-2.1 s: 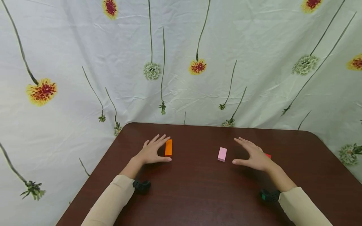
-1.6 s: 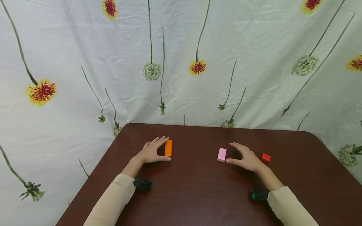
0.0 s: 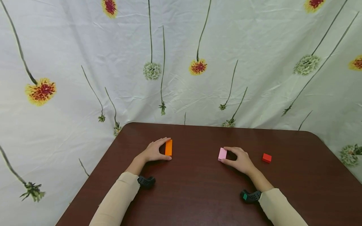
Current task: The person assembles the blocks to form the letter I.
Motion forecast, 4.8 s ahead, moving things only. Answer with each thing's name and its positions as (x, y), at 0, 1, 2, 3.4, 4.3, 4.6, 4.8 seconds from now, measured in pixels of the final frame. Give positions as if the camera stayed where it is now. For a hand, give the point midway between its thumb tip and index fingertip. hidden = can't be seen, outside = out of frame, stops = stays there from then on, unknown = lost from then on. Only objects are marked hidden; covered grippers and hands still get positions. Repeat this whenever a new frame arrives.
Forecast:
long orange block: (169, 148) (169, 148) (170, 147) (183, 147) (190, 152) (193, 155) (194, 156)
left hand: (164, 147) (164, 148) (165, 146) (177, 147) (185, 152) (188, 154) (190, 156)

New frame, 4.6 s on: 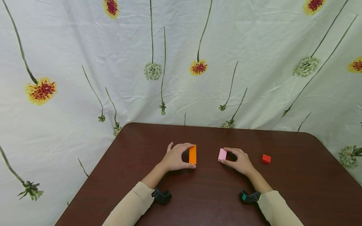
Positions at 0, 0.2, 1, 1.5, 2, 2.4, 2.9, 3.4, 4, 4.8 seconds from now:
long orange block: (193, 155) (194, 156) (201, 160) (205, 162) (206, 164) stops

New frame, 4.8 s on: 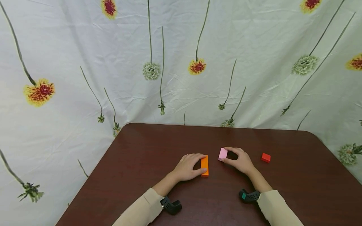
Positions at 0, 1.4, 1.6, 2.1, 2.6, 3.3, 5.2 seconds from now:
pink block: (223, 154) (224, 153) (223, 154) (221, 156) (219, 159) (215, 166) (205, 188)
right hand: (216, 153) (217, 152) (216, 152) (214, 154) (212, 158) (207, 164) (197, 186)

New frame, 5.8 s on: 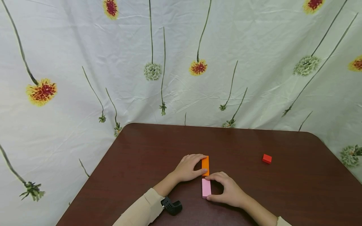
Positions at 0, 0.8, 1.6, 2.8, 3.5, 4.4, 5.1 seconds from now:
right hand: (198, 187) (197, 185) (197, 184) (197, 184) (196, 184) (202, 178) (219, 166)

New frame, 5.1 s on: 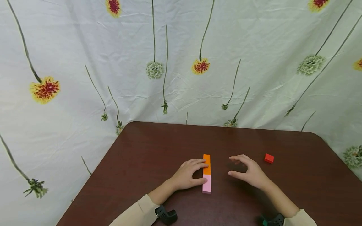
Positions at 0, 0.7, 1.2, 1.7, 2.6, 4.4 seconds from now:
small red block: (269, 159) (269, 159) (269, 159) (269, 159) (269, 158) (263, 154)
right hand: (221, 165) (240, 158) (249, 156) (255, 156) (260, 155) (254, 153)

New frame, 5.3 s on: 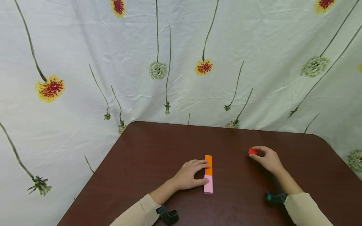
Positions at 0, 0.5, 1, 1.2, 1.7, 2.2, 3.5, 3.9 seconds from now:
small red block: (252, 153) (247, 151) (242, 149) (238, 148) (234, 148) (229, 147) (214, 147) (210, 148)
right hand: (243, 151) (238, 149) (232, 147) (229, 146) (226, 146) (221, 146) (205, 146) (201, 147)

